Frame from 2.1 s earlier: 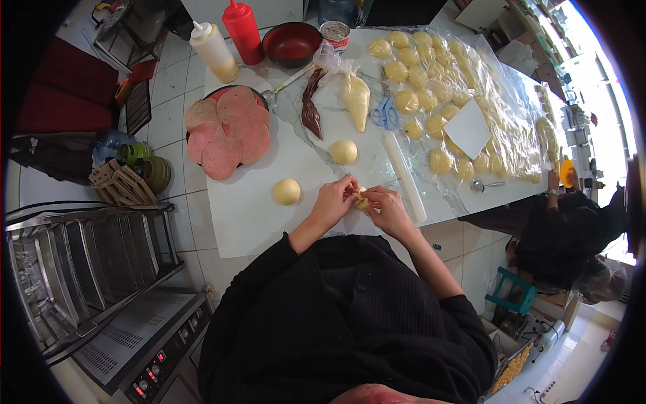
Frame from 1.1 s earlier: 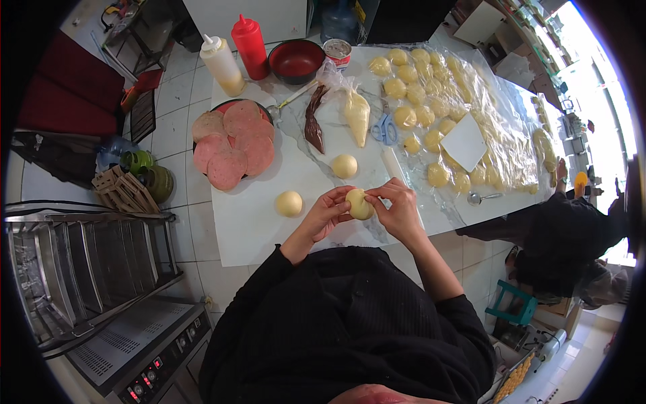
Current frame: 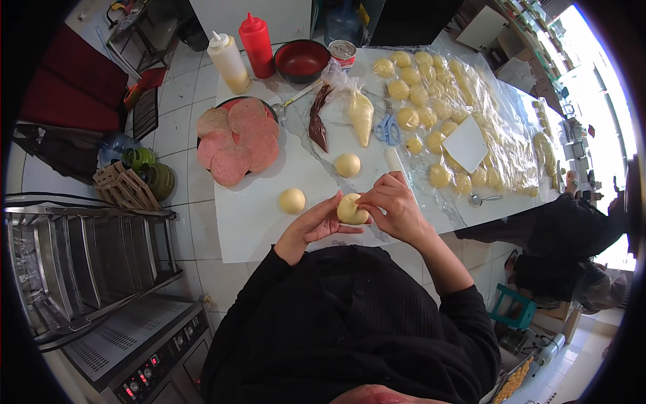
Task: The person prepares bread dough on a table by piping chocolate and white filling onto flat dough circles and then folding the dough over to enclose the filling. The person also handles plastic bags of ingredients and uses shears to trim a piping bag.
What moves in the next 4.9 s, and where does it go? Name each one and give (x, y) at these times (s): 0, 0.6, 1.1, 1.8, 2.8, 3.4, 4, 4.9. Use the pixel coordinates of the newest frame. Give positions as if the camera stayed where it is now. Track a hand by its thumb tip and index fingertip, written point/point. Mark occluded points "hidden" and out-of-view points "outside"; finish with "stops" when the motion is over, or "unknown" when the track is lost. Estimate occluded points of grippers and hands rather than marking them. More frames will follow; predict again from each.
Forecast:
filled dough ball: (352, 209) (343, 195) (346, 197) (348, 194) (345, 192) (348, 193) (343, 192) (342, 185)
left hand: (338, 188)/(364, 197) (331, 184)/(351, 180) (331, 187)/(347, 173) (329, 185)/(351, 174) (329, 187)/(347, 173) (336, 199)/(343, 174) (327, 187)/(348, 175) (330, 189)/(340, 166)
right hand: (365, 211)/(361, 202) (361, 198)/(360, 188) (361, 195)/(362, 187) (362, 195)/(360, 186) (360, 191)/(358, 184) (357, 193)/(360, 183) (361, 197)/(357, 189) (361, 185)/(360, 176)

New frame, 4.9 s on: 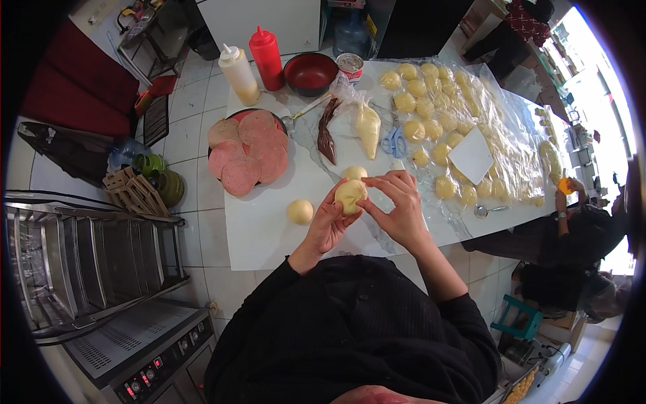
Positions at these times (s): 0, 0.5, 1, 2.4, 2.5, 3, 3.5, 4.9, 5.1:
filled dough ball: (350, 197) (351, 201) (352, 202) (351, 206) (350, 213) (349, 219) stops
blue-handled scissors: (395, 140) (395, 140) (395, 140) (395, 140) (395, 140) (395, 140) (395, 140) (432, 138) (439, 150)
left hand: (338, 201)/(349, 179) (334, 197)/(350, 179) (336, 198)/(354, 183) (345, 215)/(352, 190) (351, 226)/(357, 196) (342, 234)/(349, 202) (345, 223)/(349, 207) (338, 194)/(333, 195) (326, 178)/(322, 181)
right hand: (369, 198)/(367, 189) (366, 200)/(363, 192) (365, 203)/(363, 194) (360, 206)/(361, 190) (362, 213)/(358, 197) (357, 234)/(358, 201) (395, 163)/(401, 149) (437, 142)/(443, 134) (457, 156)/(458, 140)

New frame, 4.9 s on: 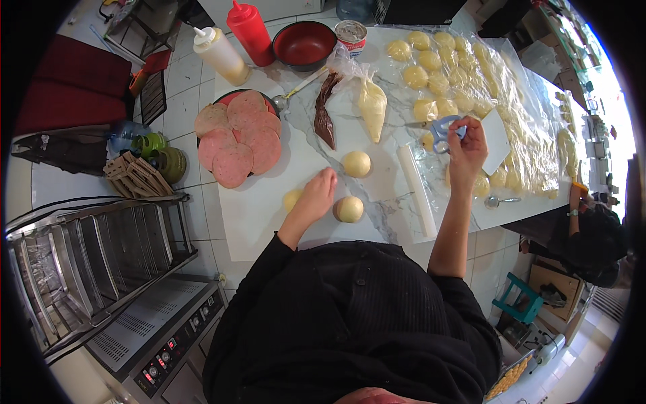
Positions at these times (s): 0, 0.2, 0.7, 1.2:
blue-handled scissors: (444, 131) (452, 154) (452, 193) (447, 189)
left hand: (337, 181)/(333, 181) (324, 163)/(320, 166) (230, 215)/(222, 205) (243, 219)/(233, 212)
right hand: (450, 132)/(458, 124) (472, 158)/(476, 139) (459, 203)/(482, 161) (475, 178)/(463, 147)

